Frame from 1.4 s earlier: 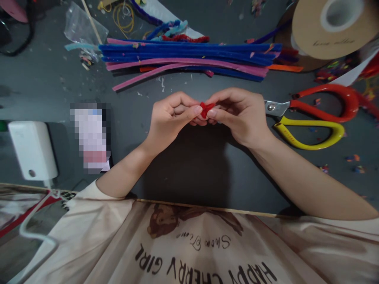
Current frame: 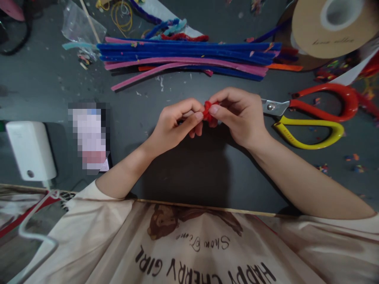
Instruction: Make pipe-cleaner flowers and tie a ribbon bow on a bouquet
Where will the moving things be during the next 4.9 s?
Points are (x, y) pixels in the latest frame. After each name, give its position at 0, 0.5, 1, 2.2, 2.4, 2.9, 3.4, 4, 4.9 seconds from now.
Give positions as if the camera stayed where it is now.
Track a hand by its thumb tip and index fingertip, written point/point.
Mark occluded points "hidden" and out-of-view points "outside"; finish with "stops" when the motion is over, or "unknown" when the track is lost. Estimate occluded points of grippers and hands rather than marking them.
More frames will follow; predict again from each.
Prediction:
red pipe-cleaner flower: (208, 111) (206, 105) (205, 107) (203, 107) (204, 108) (204, 104) (203, 107) (204, 108) (197, 112)
left hand: (208, 114)/(206, 125) (202, 106)/(199, 116) (205, 107)/(199, 119) (195, 114)/(197, 128) (195, 112)/(197, 126) (200, 103)/(195, 117) (201, 103)/(203, 100) (203, 104)/(203, 109) (202, 111)/(199, 109)
right hand: (207, 107)/(206, 110) (199, 119)/(198, 103) (199, 117)/(197, 110) (199, 116)/(198, 109) (202, 115)/(199, 108) (206, 110)/(202, 102) (207, 105)/(204, 105) (209, 104)/(209, 105) (209, 104)/(206, 105)

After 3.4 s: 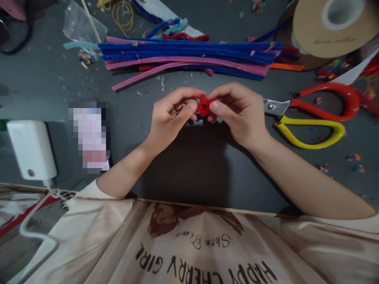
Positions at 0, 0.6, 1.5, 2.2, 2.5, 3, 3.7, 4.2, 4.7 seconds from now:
red pipe-cleaner flower: (204, 106) (205, 107) (198, 111) (199, 113) (200, 107) stops
left hand: (202, 102)/(203, 99) (204, 104)/(204, 108) (203, 110)/(200, 108) (201, 112)/(202, 106) (203, 116)/(207, 97) (205, 115)/(206, 110) (204, 116)/(207, 103) stops
right hand: (208, 104)/(205, 105) (210, 103)/(210, 105) (209, 103)/(206, 104) (205, 113)/(205, 114) (207, 109)/(208, 111) (204, 111)/(209, 114) (206, 106)/(205, 117) (204, 111)/(201, 115) (207, 112)/(203, 119)

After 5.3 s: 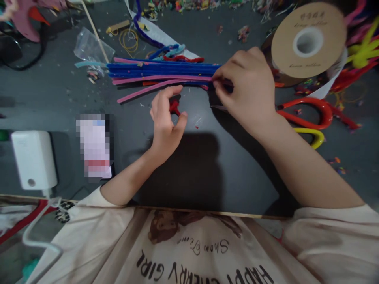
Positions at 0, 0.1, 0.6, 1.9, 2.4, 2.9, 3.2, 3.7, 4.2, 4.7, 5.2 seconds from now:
red pipe-cleaner flower: (175, 108) (183, 129) stops
pink pipe cleaner: (181, 77) (180, 77) (182, 79) (241, 96) (221, 57) (208, 60) (219, 60) (271, 65) (286, 62) (285, 54) (292, 50)
left hand: (189, 113)/(182, 91) (190, 115)/(182, 90) (183, 111)/(182, 91) (191, 114)/(195, 94) (191, 113)/(196, 113) (196, 121)/(194, 115) (200, 125)/(199, 122) (203, 128)/(198, 123) (203, 126)/(202, 121) (200, 124)/(202, 122) (204, 123)/(204, 123)
right hand: (216, 81)/(212, 85) (213, 82)/(210, 85) (214, 84)/(211, 84) (272, 118)/(277, 111) (233, 90)/(240, 91) (208, 98)/(215, 102) (215, 97)/(220, 99) (221, 91)/(215, 103) (235, 79)/(228, 94) (220, 92)/(222, 98) (207, 104)/(212, 107)

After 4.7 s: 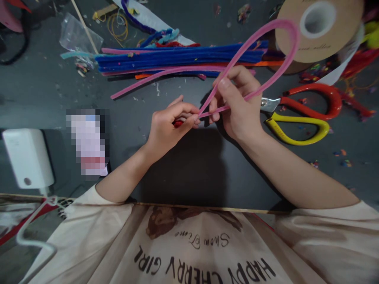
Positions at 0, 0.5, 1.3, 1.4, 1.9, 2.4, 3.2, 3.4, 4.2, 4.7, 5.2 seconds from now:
pink pipe cleaner: (290, 26) (300, 19) (304, 18) (304, 18) (296, 48) (192, 139) (191, 130) (191, 132) stops
left hand: (197, 117)/(199, 115) (200, 115)/(200, 116) (201, 119)/(197, 124) (201, 119)/(197, 124) (184, 118)/(181, 129) (152, 130)/(152, 136) (150, 128)/(150, 135) (150, 128)/(151, 136) (149, 131)/(151, 137) (148, 130)/(150, 135) (152, 133)/(151, 141)
right hand: (217, 79)/(219, 88) (203, 94)/(208, 98) (204, 93)/(209, 96) (204, 93)/(210, 96) (268, 67)/(276, 83) (224, 147)/(232, 151) (223, 137)/(222, 128) (225, 137)/(221, 138) (225, 140)/(223, 144) (225, 145)/(225, 150) (231, 139)/(232, 145)

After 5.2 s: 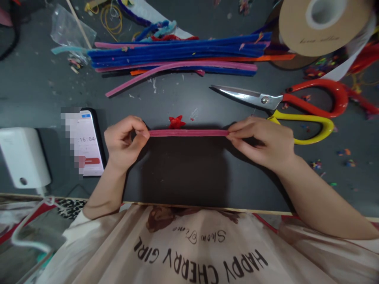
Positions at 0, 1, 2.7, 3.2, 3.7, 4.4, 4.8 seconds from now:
pink pipe cleaner: (188, 133) (195, 155) (188, 132) (194, 131) (199, 133) (203, 129) (204, 130)
red and yellow scissors: (288, 106) (288, 106) (292, 133) (271, 154) (270, 156) (261, 163) (256, 165)
left hand: (148, 133)/(147, 140) (201, 143)/(199, 142) (188, 100)/(199, 101) (189, 101)/(199, 100) (193, 103)/(203, 105) (201, 106)/(206, 111) (199, 107)/(208, 109)
right hand: (230, 138)/(231, 145) (207, 132)/(209, 121) (298, 134)/(263, 133) (291, 160)/(245, 162) (283, 162)/(246, 165) (244, 164)/(252, 173) (243, 171)/(248, 175)

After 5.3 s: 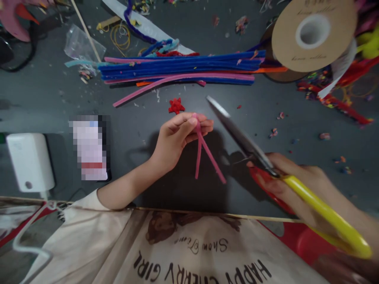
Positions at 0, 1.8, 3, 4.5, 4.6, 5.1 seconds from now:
red pipe-cleaner flower: (176, 106) (176, 106) (189, 114) (190, 110) (190, 111) (191, 116)
pink pipe cleaner: (202, 144) (204, 144) (220, 136) (221, 132) (221, 132) (221, 137)
red and yellow scissors: (275, 175) (276, 119) stops
left hand: (197, 117)/(204, 121) (199, 126)/(208, 127) (190, 118)/(199, 113) (190, 110)/(193, 106) (190, 111)/(195, 106) (195, 118)/(200, 114)
right hand: (257, 176)/(251, 170) (198, 199)/(198, 194) (198, 117)/(202, 126) (198, 109)/(205, 112) (196, 111)/(203, 112) (193, 118)/(202, 109)

